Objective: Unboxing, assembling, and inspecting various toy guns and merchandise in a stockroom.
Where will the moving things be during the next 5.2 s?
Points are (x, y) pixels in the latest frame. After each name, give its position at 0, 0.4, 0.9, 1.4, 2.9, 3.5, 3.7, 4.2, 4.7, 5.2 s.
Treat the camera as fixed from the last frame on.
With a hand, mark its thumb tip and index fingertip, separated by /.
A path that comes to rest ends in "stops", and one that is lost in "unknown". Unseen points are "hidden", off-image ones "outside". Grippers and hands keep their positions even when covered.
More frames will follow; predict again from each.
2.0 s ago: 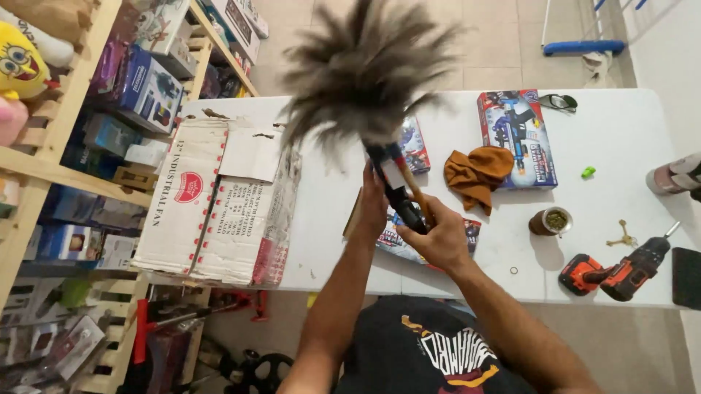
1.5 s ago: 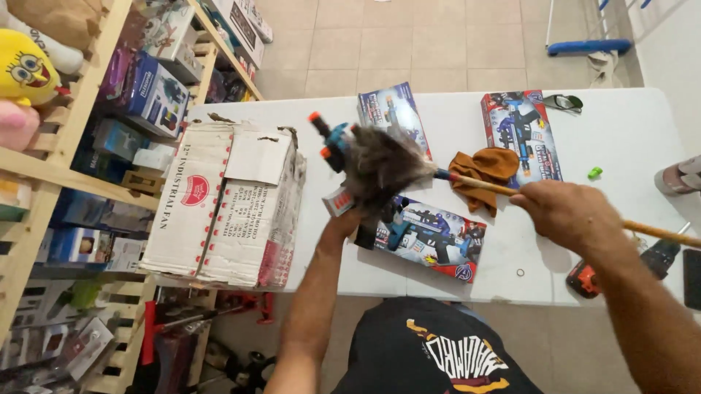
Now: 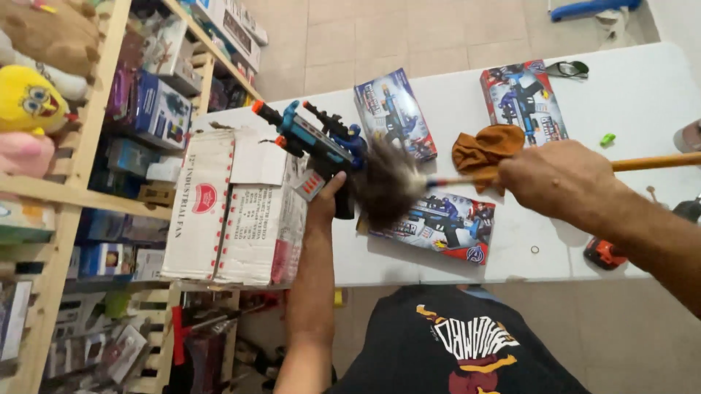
black and blue toy gun: (323, 150) (295, 141) (308, 129) (319, 148) (413, 186) (544, 150) (530, 149) (455, 173) (410, 171) (375, 170)
feather duster: (433, 182) (417, 190) (390, 197) (424, 106) (668, 163) (661, 182) stops
black battery cover: hidden hidden hidden hidden hidden hidden hidden (477, 220) (459, 206) (461, 230)
left hand: (344, 175)/(331, 158) (322, 158)/(316, 141) (357, 158)/(351, 142) (329, 163)/(313, 140) (411, 202)/(412, 191) (590, 181)/(519, 149) (551, 191)/(527, 157) (450, 211)/(432, 186) (432, 203)/(405, 186) (393, 194)/(372, 185)
right hand: (499, 181)/(520, 190) (482, 200)/(504, 205) (479, 197)/(491, 204) (512, 159)/(530, 168) (691, 215)/(698, 203) (575, 210)/(556, 163) (546, 178)/(537, 166) (487, 189)/(479, 179) (451, 204)/(449, 209) (456, 229)/(464, 223)

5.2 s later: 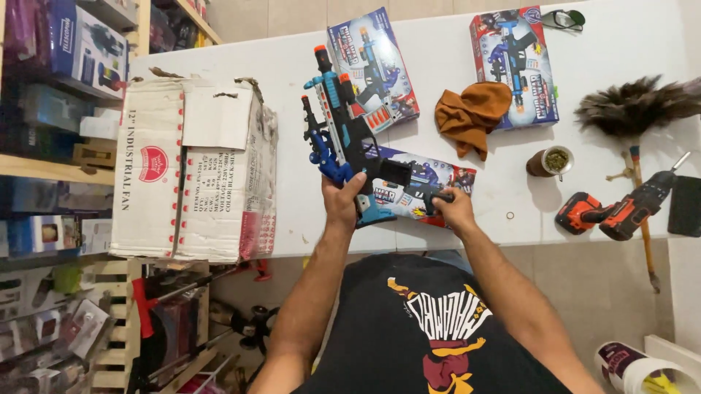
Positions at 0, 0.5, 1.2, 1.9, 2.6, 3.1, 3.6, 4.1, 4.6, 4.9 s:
black and blue toy gun: (350, 140) (365, 141) (368, 133) (378, 136) (385, 142) (438, 134) (468, 159) (423, 193) (382, 167) (369, 154)
mate cup with metal straw: (551, 162) (551, 162) (551, 162) (551, 162) (551, 162) (551, 162) (551, 162) (549, 157) outside (692, 333)
left hand: (372, 170)/(348, 157) (364, 176)/(360, 154) (388, 188)/(347, 148) (390, 189)/(351, 155) (395, 183)/(365, 155) (454, 175)/(417, 144) (496, 201)/(455, 177) (457, 224)/(413, 209) (401, 197)/(369, 181) (381, 192)/(350, 168)
right hand: (434, 198)/(442, 190) (429, 212)/(449, 170) (436, 197)/(461, 175) (436, 209)/(443, 185) (463, 267)/(466, 249) (592, 279)/(594, 273) (684, 187)/(691, 182) (555, 171)/(539, 146) (678, 208)/(663, 138) (663, 381)/(612, 291)

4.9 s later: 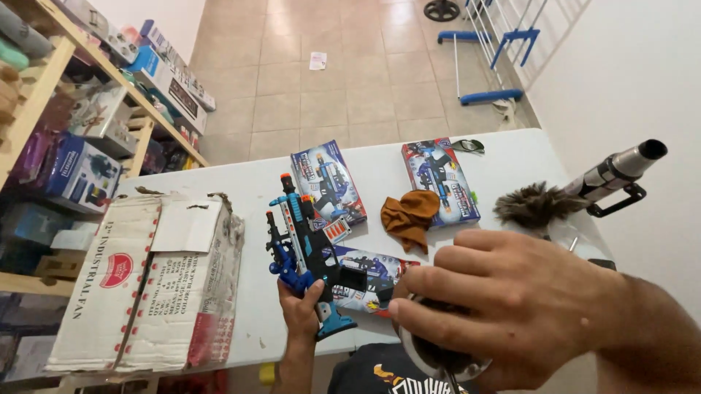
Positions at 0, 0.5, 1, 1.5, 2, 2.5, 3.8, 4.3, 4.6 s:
black and blue toy gun: (310, 250) (300, 245) (310, 252) (341, 245) (312, 240) (293, 239) (321, 264) (322, 272) (328, 268)
orange-brown cloth: (410, 217) (410, 217) (410, 217) (410, 217) (410, 217) (410, 217) (342, 214) (342, 222) (367, 199)
mate cup with metal straw: (444, 334) (424, 318) (500, 245) (495, 248) stops
left hand: (320, 282)/(295, 263) (307, 277)/(285, 254) (332, 283)/(297, 258) (356, 280)/(325, 258) (322, 275)/(294, 247) (299, 274)/(277, 244) (328, 299)/(314, 271) (313, 323)/(308, 281) (313, 325)/(310, 277)
right hand: (437, 373)/(398, 311) (419, 344)/(389, 285) (497, 265)/(496, 236) (500, 262)/(498, 236) (446, 265)/(444, 243) (398, 301)/(396, 286) (326, 225)/(339, 228) (339, 189)/(332, 178) (376, 166)/(347, 204)

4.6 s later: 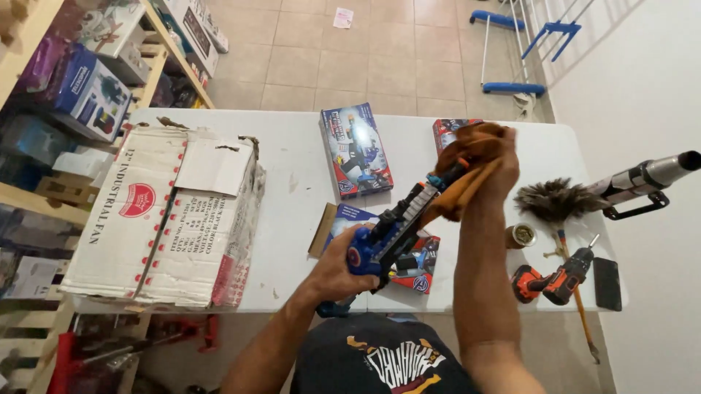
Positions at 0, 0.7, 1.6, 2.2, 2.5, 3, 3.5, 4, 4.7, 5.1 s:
black and blue toy gun: (396, 228) (372, 209) (386, 195) (355, 204) (374, 210) (365, 216) (362, 217) (347, 213) (333, 197) (304, 212)
orange-brown cloth: (469, 162) (443, 189) (386, 266) (384, 190) (413, 167) (407, 156) (388, 162) (423, 196) (368, 209) (402, 238)
left hand: (376, 281)/(375, 234) (365, 258)/(361, 205) (371, 200)/(363, 181) (385, 215)/(375, 201) (383, 228)/(371, 202) (376, 233)/(368, 198) (357, 229)/(343, 196) (324, 222)/(308, 193) (328, 196)/(312, 191) (288, 215)/(273, 208)
right hand: (488, 128)/(446, 164) (438, 200)/(452, 188) (385, 221)/(380, 248) (372, 230)/(363, 186) (413, 186)/(392, 175) (411, 166)/(410, 154) (399, 180)/(397, 167) (427, 196)/(429, 186) (369, 213)/(368, 219) (411, 210)/(405, 208)

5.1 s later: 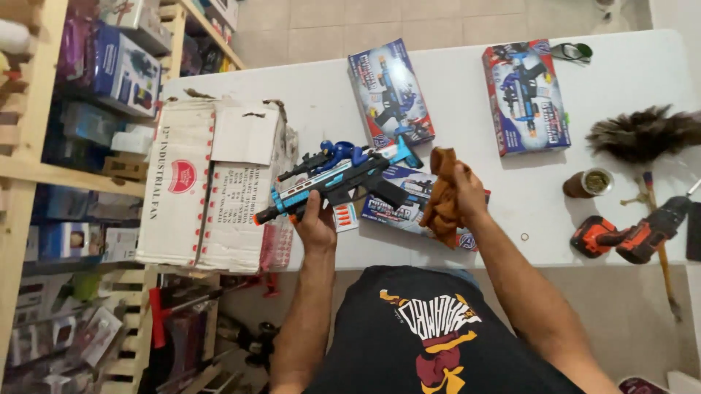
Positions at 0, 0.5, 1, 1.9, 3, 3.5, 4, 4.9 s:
black and blue toy gun: (334, 184) (372, 176) (382, 177) (372, 168) (370, 169) (373, 158) (384, 163) (345, 204)
orange-brown cloth: (444, 199) (409, 192) (414, 220) (408, 184) (396, 196) (399, 247) (518, 217) (473, 125)
left hand: (318, 189)/(302, 182) (383, 183)/(355, 161) (390, 190)/(365, 165) (384, 173)/(358, 147) (369, 166)/(349, 149) (351, 152)/(336, 141) (357, 159)/(347, 139) (312, 201)/(308, 181)
right hand: (453, 168)/(447, 166) (402, 210)/(401, 197) (405, 209)/(406, 203) (408, 218)/(404, 196) (378, 227)/(387, 205) (401, 267)/(397, 260) (511, 255)/(506, 244) (481, 146)/(500, 125)

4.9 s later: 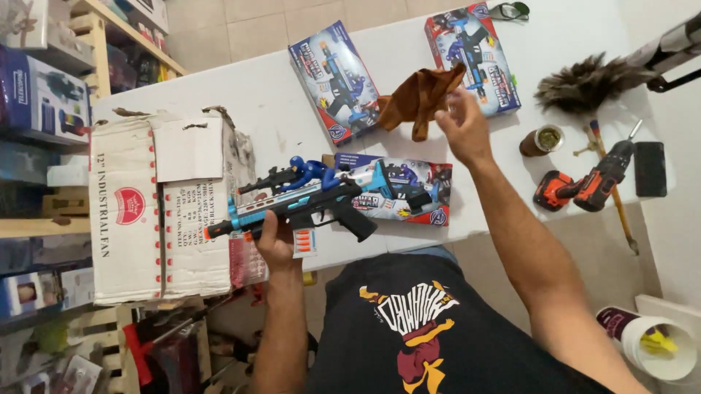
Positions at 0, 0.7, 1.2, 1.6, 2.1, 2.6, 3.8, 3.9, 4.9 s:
black and blue toy gun: (305, 204) (359, 180) (326, 185) (323, 182) (321, 178) (323, 176) (326, 173) (329, 174) (330, 161)
black battery cover: (418, 200) (420, 199) (421, 199) (421, 200) (422, 201) (403, 187) (380, 202) stops
left hand: (268, 207)/(260, 187) (332, 173)/(344, 181) (334, 209)/(323, 211) (329, 210)/(321, 205) (328, 208)/(323, 194) (333, 207)/(316, 173) (333, 203)/(312, 164) (332, 204)/(315, 163) (332, 206)/(329, 165)
right hand: (432, 119)/(448, 94) (395, 217)/(375, 200) (430, 201)/(421, 180) (429, 210)/(429, 193) (428, 213)/(432, 198) (404, 198)/(403, 173) (392, 216)/(386, 196) (390, 219)/(383, 198) (388, 232)/(376, 186)

